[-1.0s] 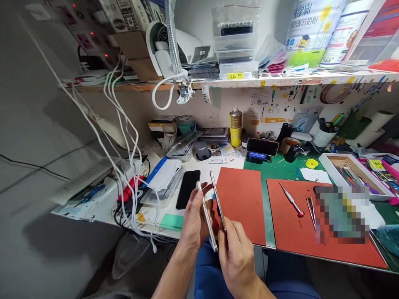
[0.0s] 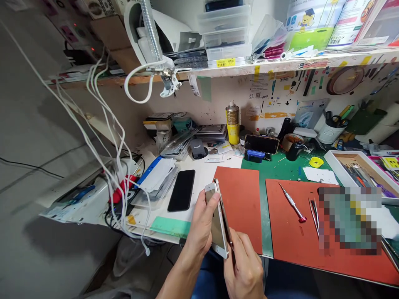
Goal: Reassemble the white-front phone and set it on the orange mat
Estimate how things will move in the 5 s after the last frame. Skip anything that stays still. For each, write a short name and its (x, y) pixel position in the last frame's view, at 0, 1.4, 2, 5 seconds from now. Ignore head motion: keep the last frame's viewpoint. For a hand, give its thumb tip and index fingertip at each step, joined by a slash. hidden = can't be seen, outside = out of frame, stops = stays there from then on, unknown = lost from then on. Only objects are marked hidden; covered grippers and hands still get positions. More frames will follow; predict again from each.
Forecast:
white-front phone: (217, 221) (178, 257) (202, 222) (248, 202)
opened phone body with exposed battery: (225, 214) (201, 184) stops
left hand: (217, 193)/(218, 191) (171, 227)/(171, 221) (201, 207)/(200, 193) unknown
right hand: (231, 243)/(228, 227) (196, 188)/(203, 200) (216, 191)/(220, 203) unknown

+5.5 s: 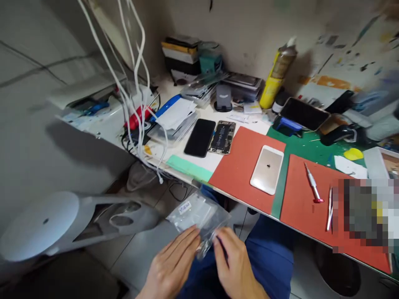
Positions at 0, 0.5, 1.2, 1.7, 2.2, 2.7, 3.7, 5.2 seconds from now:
clear plastic bag of small parts: (198, 219) (210, 229) (220, 232) (238, 229) (231, 226) (229, 225) (225, 221) (225, 221)
left hand: (191, 248)/(204, 240) (211, 258)/(220, 247) (195, 214)/(202, 214) (206, 224)/(211, 211) (203, 220)/(207, 207) (204, 218)/(209, 206) (198, 218)/(202, 206) (196, 215)/(201, 206)
right hand: (216, 240)/(208, 235) (221, 229)/(221, 231) (218, 229)/(223, 226) (240, 220)/(242, 216) (240, 222)/(241, 218) (237, 220)/(237, 214) (237, 217)/(237, 214) (233, 221)/(235, 216)

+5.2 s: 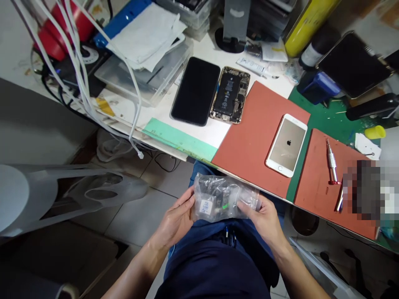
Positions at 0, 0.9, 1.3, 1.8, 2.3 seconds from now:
left hand: (195, 196)/(199, 185) (194, 204)/(200, 180) (189, 205)/(198, 182) (186, 212)/(197, 185) (186, 205)/(193, 186)
right hand: (240, 203)/(239, 195) (249, 201)/(243, 195) (249, 203)/(241, 194) (241, 199)/(237, 194) (233, 204)/(229, 195)

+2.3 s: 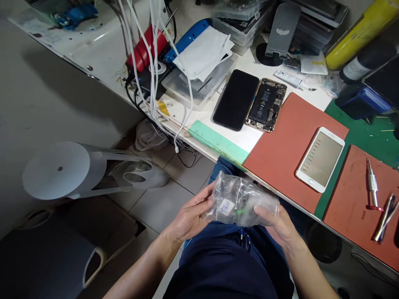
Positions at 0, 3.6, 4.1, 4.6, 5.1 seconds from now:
clear plastic bag of small parts: (243, 202) hidden outside stops
black smartphone: (236, 100) (236, 100) (229, 101) (249, 84) (243, 125)
right hand: (256, 208)/(251, 198) outside (208, 120)/(232, 112) (245, 94)/(258, 99) (276, 175)/(304, 163)

